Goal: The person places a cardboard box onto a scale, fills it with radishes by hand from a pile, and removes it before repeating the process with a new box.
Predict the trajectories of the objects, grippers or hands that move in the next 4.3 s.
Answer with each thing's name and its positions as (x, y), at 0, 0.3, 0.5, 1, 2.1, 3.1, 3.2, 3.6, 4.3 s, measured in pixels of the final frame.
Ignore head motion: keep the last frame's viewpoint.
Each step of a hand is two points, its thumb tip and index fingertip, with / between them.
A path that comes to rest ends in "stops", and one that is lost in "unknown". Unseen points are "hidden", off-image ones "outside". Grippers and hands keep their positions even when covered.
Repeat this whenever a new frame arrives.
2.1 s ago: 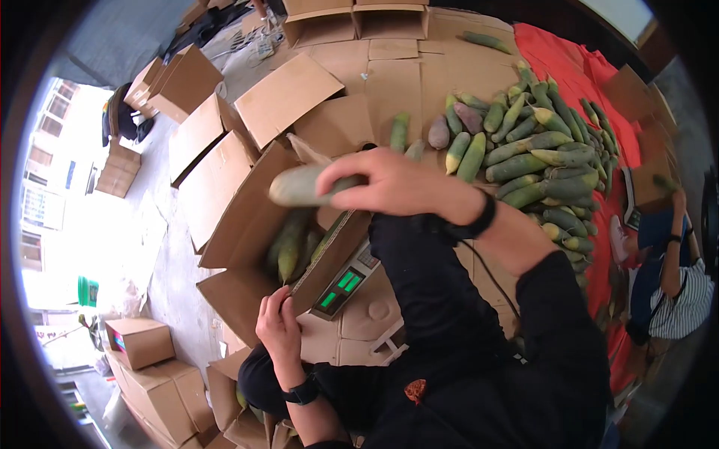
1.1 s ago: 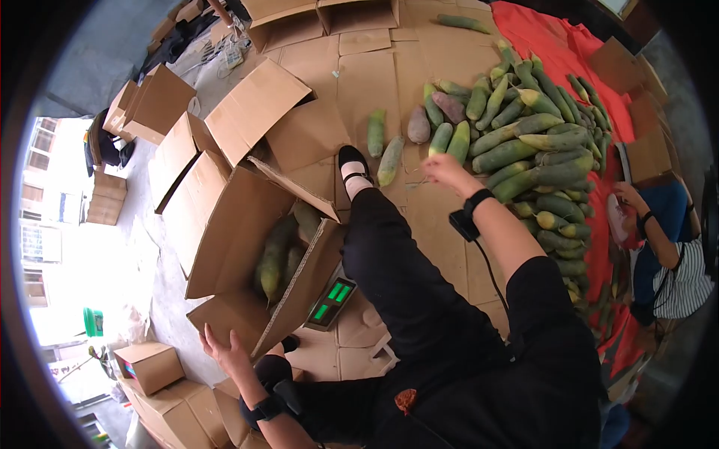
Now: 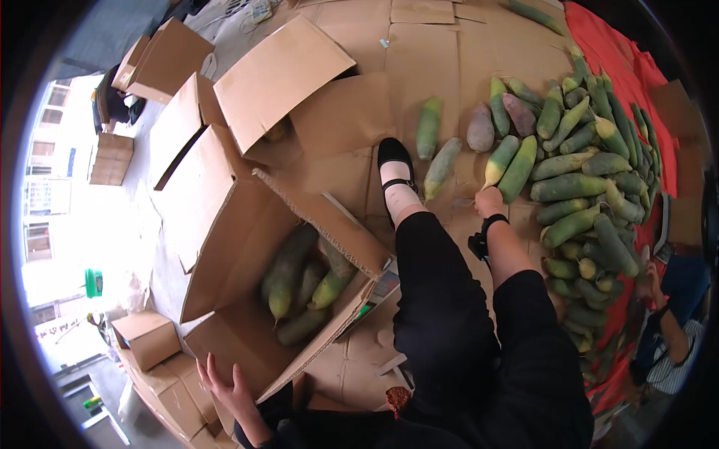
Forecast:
open cardboard box: (286, 281) (286, 281) (286, 281) (286, 281) (283, 284) (283, 284) (282, 287) (281, 287) (272, 277)
green radish with yellow tip: (501, 161) (501, 162) (504, 174) (383, 222) (316, 268) stops
large dark green radish: hidden hidden hidden hidden (480, 272) (489, 233) (499, 223) (606, 251) (262, 293)
right hand: (480, 195)/(478, 197) (492, 192)/(489, 194) (529, 173)/(522, 175) outside/(448, 443) (488, 218)/(492, 211) (473, 267)/(491, 241) (482, 259)/(504, 226) (541, 440)/(688, 310) (241, 342)/(251, 303)

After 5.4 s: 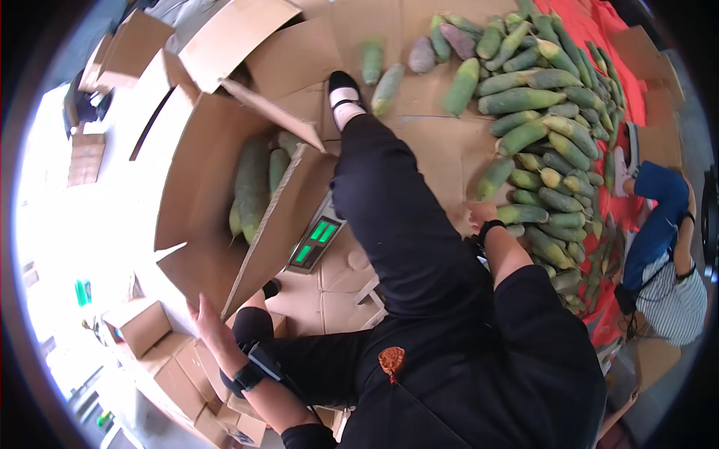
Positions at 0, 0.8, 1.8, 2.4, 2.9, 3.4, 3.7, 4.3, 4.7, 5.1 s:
open cardboard box: (242, 191) (231, 203) (226, 215) (236, 208) (238, 206) (243, 195) (243, 196) (245, 200) (241, 201) (235, 207)
light green radish: (493, 177) (487, 159) (270, 140) (284, 185) stops
right hand: (469, 204)/(472, 206) (518, 145)/(511, 147) (168, 103)/(173, 134) (275, 138)/(268, 148) (419, 146)/(409, 148) (477, 214)/(473, 216) (467, 240)/(469, 242) (485, 217)/(486, 211) (485, 222)/(484, 217) (500, 178)/(498, 179)

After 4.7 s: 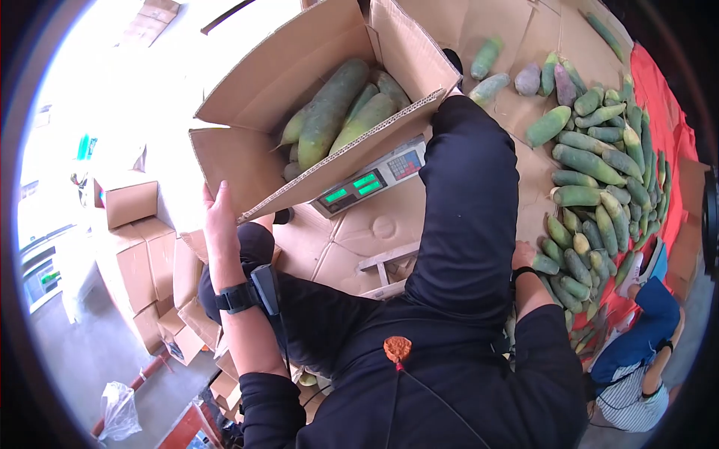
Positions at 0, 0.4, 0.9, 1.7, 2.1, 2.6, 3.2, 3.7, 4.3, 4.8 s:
open cardboard box: (320, 110) (327, 107) (330, 103) (322, 105) (327, 107) (323, 105) (307, 104) (305, 105) (316, 110) (323, 102)
long green radish with yellow tip: hidden (535, 240) (572, 95) (288, 109) stops
thick green radish with pale tip: hidden hidden hidden hidden hidden hidden (491, 266) (484, 267) (515, 238) (600, 95)
right hand: (512, 251)/(513, 247) (547, 220)/(544, 219) (651, 146)/(637, 138) (297, 34)/(292, 30) (547, 68)/(533, 56) (520, 209)/(516, 206) (486, 278)/(499, 264) (481, 277)/(496, 264) (503, 250)/(518, 239) (639, 123)/(660, 107)

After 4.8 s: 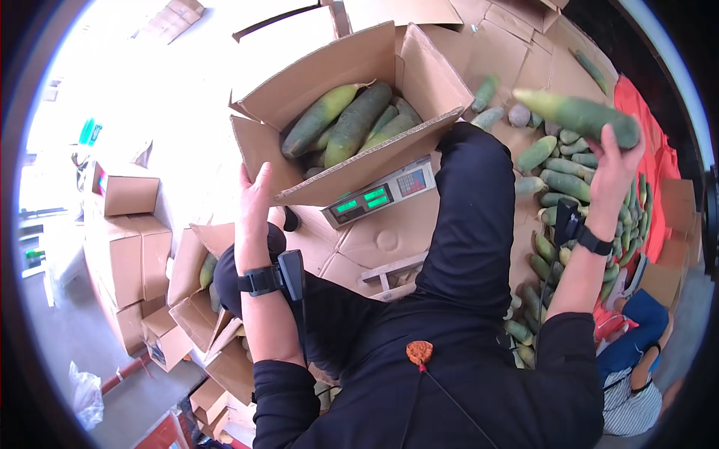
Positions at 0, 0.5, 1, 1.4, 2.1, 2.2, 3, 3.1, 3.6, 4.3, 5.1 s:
thick green radish with pale tip: (579, 116) (394, 107) (374, 118) stops
open cardboard box of radishes: hidden hidden hidden (283, 425) (283, 425) (283, 425) (283, 425) (288, 430) (306, 414) (338, 416) (331, 416)
left hand: (267, 162)/(255, 156) (267, 163)/(254, 155) (267, 165)/(244, 158) (266, 163)/(241, 154) (244, 182)/(213, 171) (234, 189)/(205, 177) (298, 377)/(279, 378) (299, 379)/(284, 382) (330, 377)/(331, 386) (391, 426)/(387, 427) (270, 391)/(269, 384)
right hand: (605, 126)/(623, 115) (405, 84)/(416, 60) (466, 63)/(463, 56) (470, 65)/(470, 56) (456, 64)/(461, 55) (455, 65)/(459, 55) (448, 69)/(452, 57) (449, 70)/(453, 58) (449, 70)/(453, 57) (449, 72)/(451, 58) (448, 76)/(451, 60)

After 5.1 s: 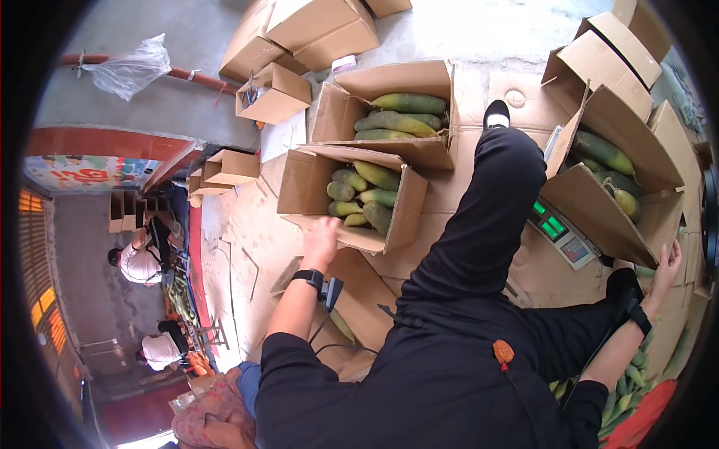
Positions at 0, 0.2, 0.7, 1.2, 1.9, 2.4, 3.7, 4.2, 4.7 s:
open cardboard box of radishes: (354, 196) (354, 196) (354, 196) (354, 196) (352, 200) (349, 236) (355, 267) stops
open cardboard box of long radishes: (388, 114) (388, 114) (388, 114) (388, 114) (388, 114) (388, 114) (387, 113) (389, 135) (377, 191)
left hand: (329, 232)/(334, 226) (305, 244)/(304, 238) (311, 262)/(305, 263) (302, 258)/(292, 253) (340, 243)/(354, 239) (336, 279)/(345, 276) (387, 147)/(397, 144) (379, 179)/(388, 175) (358, 234)/(361, 233)

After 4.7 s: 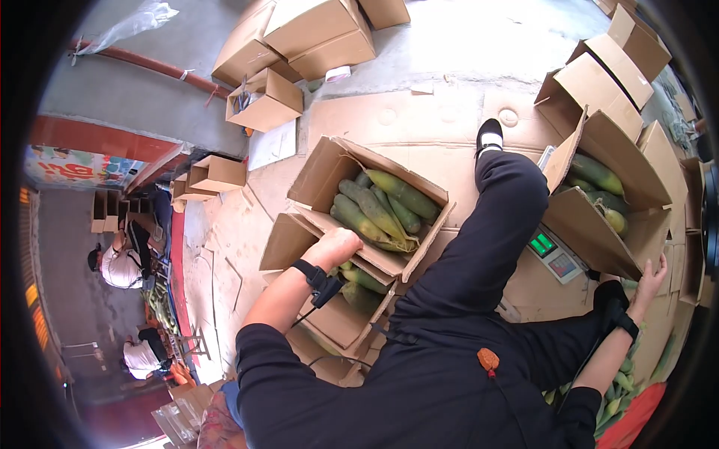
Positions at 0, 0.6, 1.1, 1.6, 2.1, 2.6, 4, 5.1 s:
open cardboard box: (604, 196) (604, 195) (607, 200) (607, 196) (604, 198) (601, 186) (396, 143) (399, 123)
open cardboard box of long radishes: (373, 208) (380, 207) (378, 161) stops
left hand: (353, 250)/(356, 250) (365, 248)/(370, 244) (404, 212)/(411, 201) (559, 151)/(549, 145) (583, 163)/(559, 164) (560, 139)/(545, 139) (330, 117)/(325, 117) (475, 110)/(469, 100)
right hand: (651, 259)/(660, 252) (649, 259)/(660, 252) (649, 258)/(662, 252) (653, 256)/(664, 249) (658, 247)/(658, 260) (662, 239)/(662, 251) (499, 147)/(500, 160) (599, 231)/(597, 229)

